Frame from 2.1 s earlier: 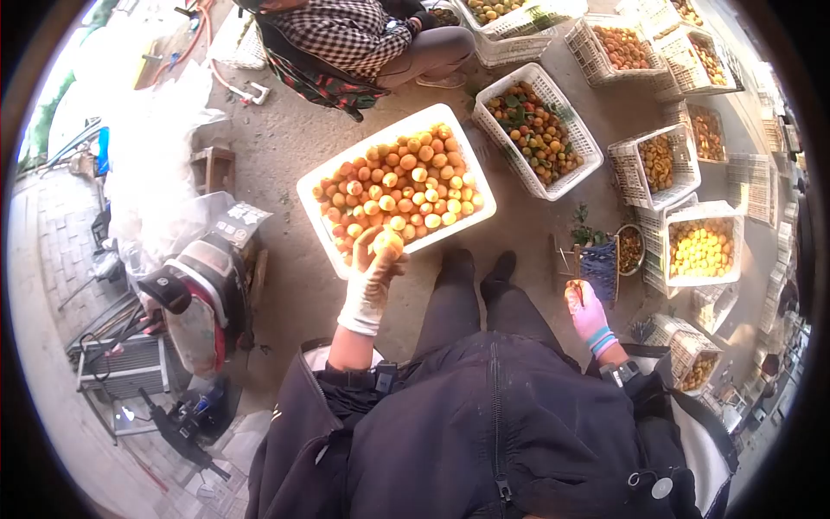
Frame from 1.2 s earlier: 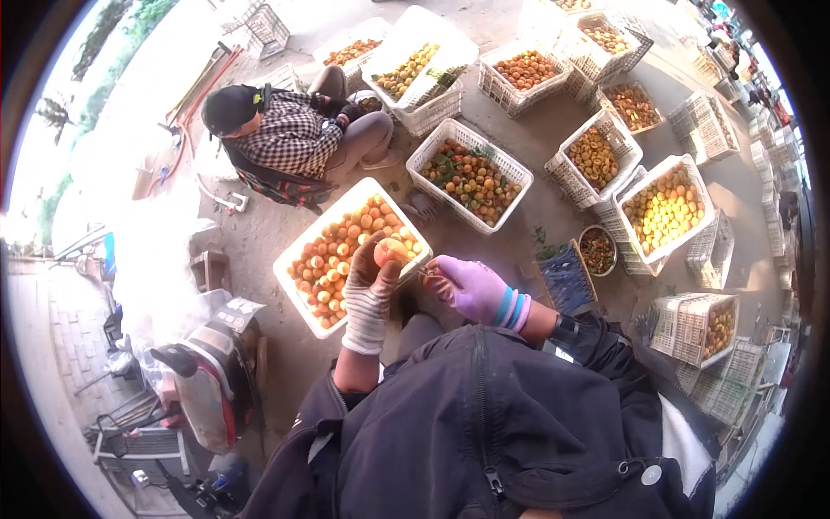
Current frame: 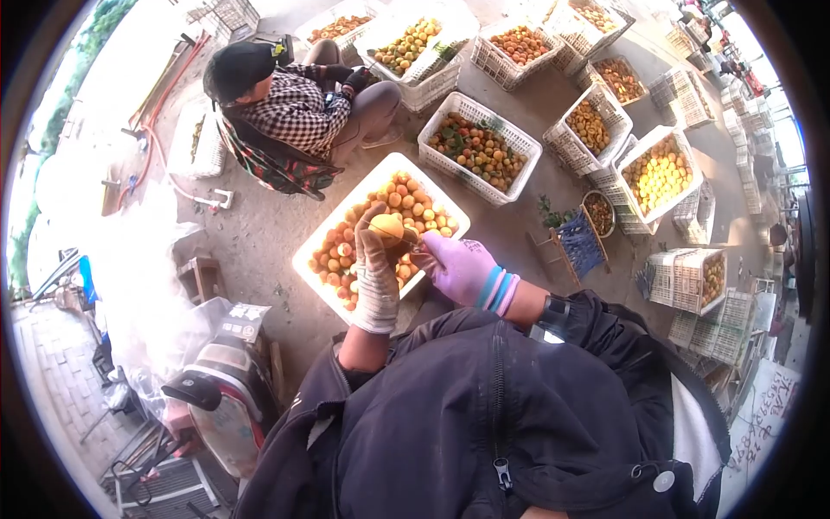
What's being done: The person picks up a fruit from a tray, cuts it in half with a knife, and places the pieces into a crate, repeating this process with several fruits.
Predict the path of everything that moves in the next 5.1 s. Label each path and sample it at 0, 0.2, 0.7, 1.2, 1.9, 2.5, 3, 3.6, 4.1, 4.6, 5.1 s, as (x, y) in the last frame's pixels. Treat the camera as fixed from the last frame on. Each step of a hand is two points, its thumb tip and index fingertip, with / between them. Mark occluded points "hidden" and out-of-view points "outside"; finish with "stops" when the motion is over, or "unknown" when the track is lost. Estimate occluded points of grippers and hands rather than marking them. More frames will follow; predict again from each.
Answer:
curved knife with red handle: (420, 252) (414, 256) (427, 260) (376, 266) (409, 226) (407, 228) (404, 243) (415, 245) (407, 248) (442, 221) (401, 251)
orange apricot: (386, 228) (383, 236) (336, 248) (370, 262) (372, 258) (376, 263) (388, 268) (396, 265) (387, 261) (377, 266) (389, 266)
left hand: (371, 225)/(387, 201) (387, 235)/(389, 208) (316, 243)/(354, 228) (344, 250)/(364, 228) (349, 244)/(358, 233) (337, 248)/(370, 244) (374, 251)/(387, 243) (413, 268)/(398, 238) (400, 260)/(391, 240) (357, 248)/(382, 237) (382, 246)/(402, 243)
right hand: (421, 252)/(430, 244) (419, 259)/(423, 248) (432, 270)/(427, 256) (368, 276)/(371, 252) (400, 230)/(389, 228) (397, 232)/(389, 231) (397, 254)/(396, 250) (407, 244)/(420, 250) (405, 252)/(418, 247) (421, 227)/(418, 225) (403, 269)/(402, 240)

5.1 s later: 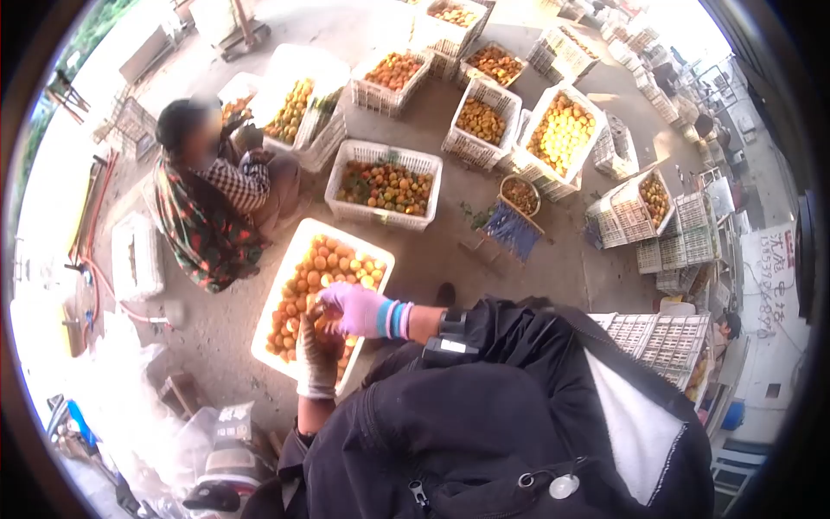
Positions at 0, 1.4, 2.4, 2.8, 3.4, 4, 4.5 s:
curved knife with red handle: (324, 309) (467, 103) (332, 254) (329, 251) (382, 251) (410, 251) (498, 240)
orange apricot: (320, 326) (388, 213) (309, 316) (296, 312) (286, 332) (335, 287) (487, 219)
left hand: (307, 311)/(324, 301) (376, 202)/(392, 199) (271, 291)/(307, 281) (288, 292)/(297, 282) (291, 322)/(283, 318) (341, 272)/(339, 268) (421, 246)/(407, 236)
right hand: (332, 324)/(322, 299) (461, 90)/(441, 95) (306, 245)/(296, 252) (314, 225)/(302, 241) (364, 244)/(361, 251) (402, 249)/(399, 257) (488, 201)/(488, 203)

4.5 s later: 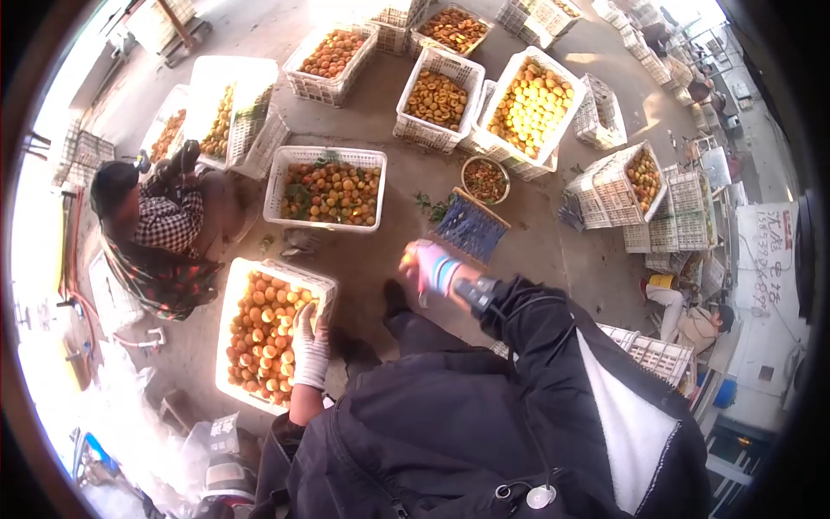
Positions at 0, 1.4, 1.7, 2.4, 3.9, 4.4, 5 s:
curved knife with red handle: (421, 288) (212, 430) (239, 342) (260, 339) (226, 398) stops
orange apricot: hidden hidden (245, 345) (266, 376) (207, 398) stops
left hand: (325, 313)/(313, 299) (278, 346)/(268, 332) (236, 345)/(243, 336) (252, 385)/(249, 361) (214, 405)/(195, 379) (209, 406)/(189, 379) (196, 398)/(195, 375)
right hand: (410, 239)/(409, 242) (183, 436)/(173, 423) (228, 351)/(238, 341) (255, 342)/(243, 334) (230, 411)/(231, 395) (230, 405)/(226, 393) (230, 403)/(230, 395)

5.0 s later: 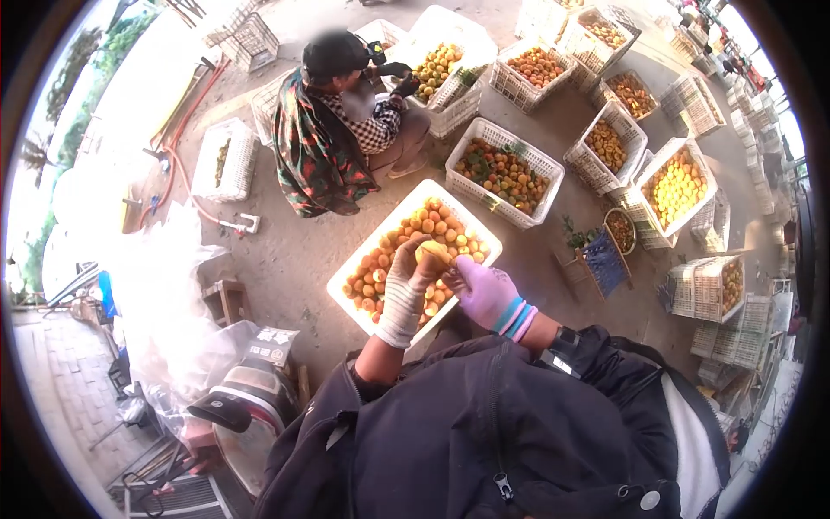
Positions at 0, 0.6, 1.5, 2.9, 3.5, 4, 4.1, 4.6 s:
curved knife with red handle: (451, 267) (480, 274) (464, 301) (433, 239) (443, 259) (477, 224) (482, 222) (472, 250)
orange apricot: (433, 256) (461, 265) (432, 291) (402, 278) (409, 286) (413, 290) (418, 294) (427, 301)
left hand: (435, 248)/(430, 230) (473, 262)/(463, 240) (411, 287)/(450, 265) (359, 261)/(399, 250) (371, 268)/(394, 257) (384, 266)/(419, 257) (392, 266)/(419, 259) (395, 276)/(419, 261)
right hand: (458, 276)/(462, 267) (488, 284)/(487, 267) (479, 306)/(476, 290) (429, 236)/(415, 238) (437, 272)/(418, 267) (459, 219)/(444, 242) (466, 211)/(442, 232) (443, 251)/(429, 255)

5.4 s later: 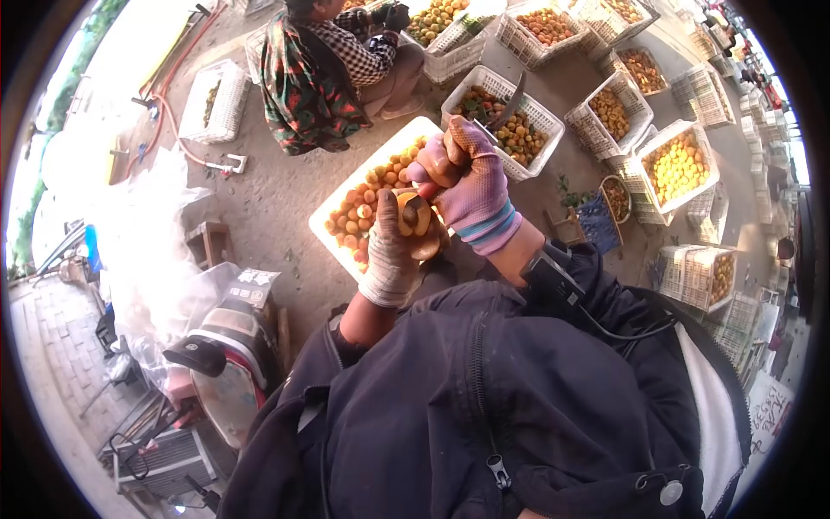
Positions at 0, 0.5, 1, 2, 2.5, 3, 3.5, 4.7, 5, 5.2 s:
curved knife with red handle: (477, 136) (456, 154) (411, 202) (568, 194) (609, 195) (588, 187) (556, 249) (490, 197) (506, 221) (523, 234)
orange apricot: (412, 215) (388, 197) (359, 197) (455, 188) (617, 176) hidden hidden hidden hidden hidden
orange apricot: hidden hidden hidden hidden hidden hidden hidden (421, 197) (460, 215) (487, 224)
left hand: (385, 182)/(424, 191) (370, 164)/(394, 163) (338, 166)/(370, 172) (454, 164)/(455, 160) (551, 196)/(544, 180) (448, 259)/(439, 254) (392, 224)/(382, 220) (436, 200)/(415, 174) (476, 216)/(447, 180) (505, 231)/(475, 189)
right hand: (465, 114)/(471, 154) (422, 153)/(422, 161) (405, 212)/(406, 198) (480, 159)/(444, 163) (622, 161)/(622, 172) (593, 154)/(583, 160) (545, 222)/(541, 229) (504, 198)/(496, 208) (516, 227)/(514, 226) (534, 244)/(527, 234)

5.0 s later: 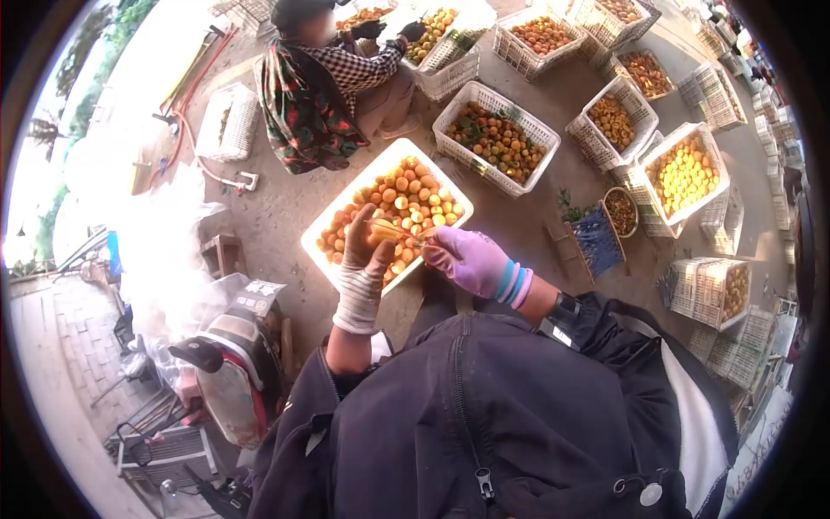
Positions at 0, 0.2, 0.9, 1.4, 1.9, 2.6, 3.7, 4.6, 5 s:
curved knife with red handle: (423, 241) (433, 254) (406, 263) (368, 231) (362, 213) (398, 248) (374, 204) (396, 184) (409, 194)
orange apricot: (381, 236) (397, 245) (374, 255) (326, 215) (335, 205) (317, 225) (349, 242) (380, 208) (393, 215)
left hand: (393, 238)/(372, 205) (412, 251)/(388, 212) (396, 263)/(377, 223) (316, 212)/(327, 185) (338, 201)/(344, 182) (295, 222)/(335, 204) (338, 233)/(345, 211) (362, 245)/(356, 236) (344, 224)/(346, 229)
right hand: (428, 247)/(437, 246) (439, 264)/(443, 254) (408, 268)/(417, 258) (366, 235)/(381, 228) (366, 221)/(376, 214) (403, 252)/(411, 245) (366, 212)/(361, 210) (383, 189)/(387, 189) (395, 201)/(400, 200)

